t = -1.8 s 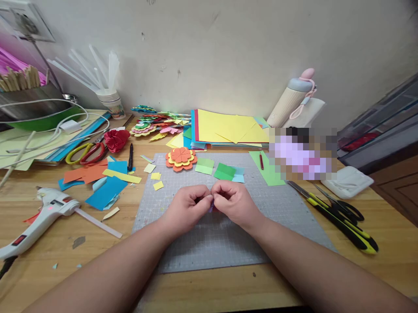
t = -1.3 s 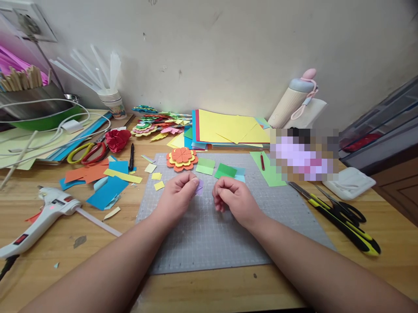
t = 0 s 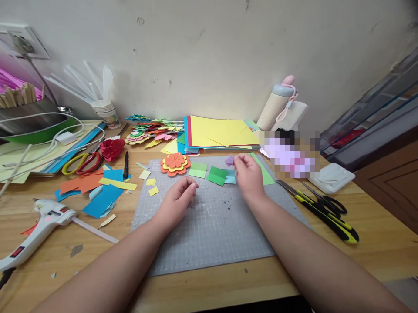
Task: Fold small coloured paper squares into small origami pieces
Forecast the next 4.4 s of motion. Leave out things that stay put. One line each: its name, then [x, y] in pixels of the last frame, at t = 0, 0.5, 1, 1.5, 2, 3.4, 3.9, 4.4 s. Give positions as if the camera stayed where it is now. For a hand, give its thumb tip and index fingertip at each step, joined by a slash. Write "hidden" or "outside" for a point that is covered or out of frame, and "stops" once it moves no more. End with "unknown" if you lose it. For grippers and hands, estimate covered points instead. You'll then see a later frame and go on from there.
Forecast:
small purple origami piece: [230, 161] [236, 169] stops
dark green paper square: [217, 176] [217, 176] [216, 177] [215, 184] [211, 188] [200, 192] [199, 199] [198, 198]
left hand: [196, 184]/[196, 190] [195, 182]/[195, 189] [196, 187]/[198, 179] [200, 191]/[202, 185] [203, 200]/[206, 185] [199, 199]/[197, 203] [198, 206]/[193, 215] [195, 202]/[189, 209]
right hand: [236, 158]/[232, 163] [242, 159]/[241, 161] [219, 170]/[219, 175] [214, 179]/[210, 177] [213, 177]/[213, 181] [205, 199]/[206, 203] [206, 202]/[210, 207] [206, 200]/[211, 204]

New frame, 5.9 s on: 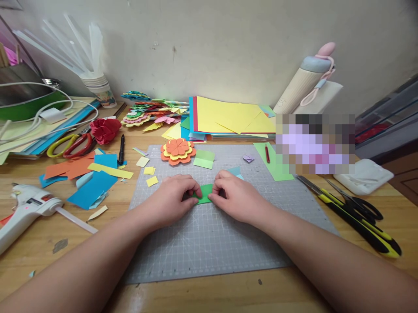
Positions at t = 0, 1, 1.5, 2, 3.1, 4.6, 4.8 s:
left hand: [195, 199]/[201, 200] [195, 199]/[207, 201] [196, 200]/[206, 201] [195, 199]/[205, 199] [202, 205]/[215, 204] [200, 207]/[203, 201] [203, 201]/[203, 203]
right hand: [213, 195]/[219, 200] [214, 193]/[217, 197] [213, 194]/[218, 199] [211, 209]/[213, 214] [221, 202]/[236, 221] [219, 198]/[234, 212] [217, 201]/[220, 203]

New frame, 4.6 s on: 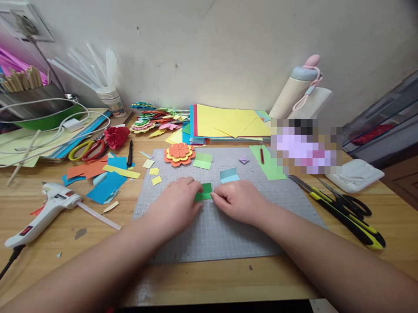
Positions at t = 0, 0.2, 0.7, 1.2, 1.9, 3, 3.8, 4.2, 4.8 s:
dark green paper square: [204, 192] [205, 190] [213, 199] [199, 185] [202, 201] [199, 198] stops
left hand: [198, 202]/[200, 197] [201, 197]/[201, 199] [209, 198]/[203, 203] [203, 185]/[195, 182] [195, 199]/[197, 202] [190, 229]/[203, 210] [187, 232]/[204, 210] [187, 233]/[204, 210] [191, 229]/[203, 209]
right hand: [214, 194]/[227, 206] [213, 197]/[216, 199] [208, 190]/[210, 192] [207, 198]/[206, 193] [208, 206]/[207, 214] [206, 199]/[212, 204] stops

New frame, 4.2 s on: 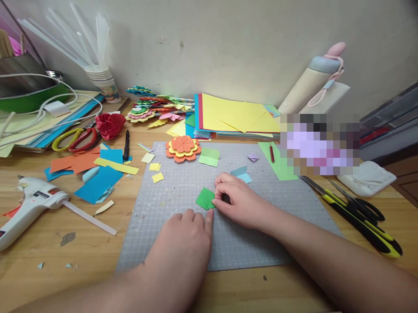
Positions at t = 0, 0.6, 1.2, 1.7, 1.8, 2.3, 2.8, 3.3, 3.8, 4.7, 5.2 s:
left hand: [194, 238]/[212, 212] [198, 234]/[211, 210] [199, 229]/[207, 217] [200, 225]/[208, 216] [200, 226]/[208, 216] [209, 217]/[202, 226] [205, 196]/[210, 200] [205, 197]/[210, 199] [207, 198]/[213, 196] [215, 212]/[209, 200] [208, 204]/[208, 197]
right hand: [217, 199]/[224, 205] [217, 199]/[225, 204] [224, 209]/[228, 220] [224, 205]/[246, 225] [226, 204]/[249, 224] [220, 215]/[223, 222] [219, 217]/[216, 220] [226, 229]/[216, 224] [235, 209]/[239, 212] [219, 201]/[219, 205] [224, 203]/[214, 203]

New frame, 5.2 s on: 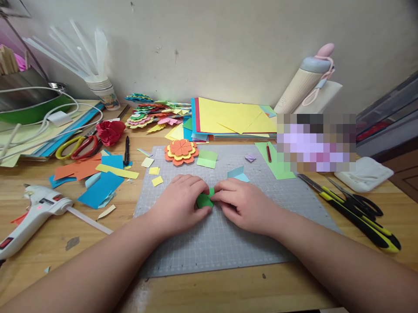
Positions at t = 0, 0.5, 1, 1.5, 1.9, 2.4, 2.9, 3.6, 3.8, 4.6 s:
left hand: [207, 205]/[207, 198] [207, 209]/[206, 200] [210, 209]/[209, 215] [206, 213]/[207, 219] [202, 214]/[202, 220] [204, 208]/[201, 214] [207, 207]/[203, 210] [206, 201]/[199, 204] [206, 201]/[199, 203] [203, 201]/[196, 206]
right hand: [222, 204]/[212, 204] [214, 205]/[213, 202] [218, 203]/[217, 209] [222, 208]/[218, 216] [223, 208]/[215, 213] [221, 208]/[212, 212] [222, 211]/[211, 215] [225, 209]/[210, 214] [221, 212]/[208, 215] [219, 215]/[210, 217]

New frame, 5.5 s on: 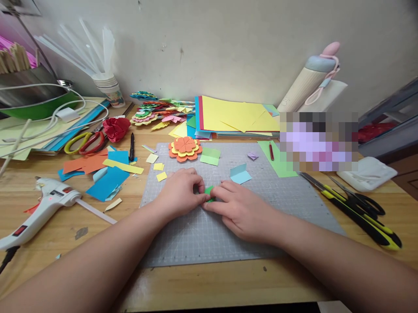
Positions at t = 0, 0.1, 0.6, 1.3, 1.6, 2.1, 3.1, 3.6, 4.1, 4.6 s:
left hand: [208, 195]/[201, 195] [207, 195]/[201, 195] [206, 195]/[201, 194] [210, 197]/[203, 195] [211, 200]/[212, 204] [206, 215]/[212, 212] [202, 217]/[211, 208] [201, 221]/[211, 211] [209, 195]/[205, 198] [209, 195]/[206, 198]
right hand: [223, 211]/[208, 211] [222, 212]/[206, 209] [221, 214]/[203, 206] [214, 202]/[212, 197] [215, 205]/[219, 200] [218, 197]/[220, 199] stops

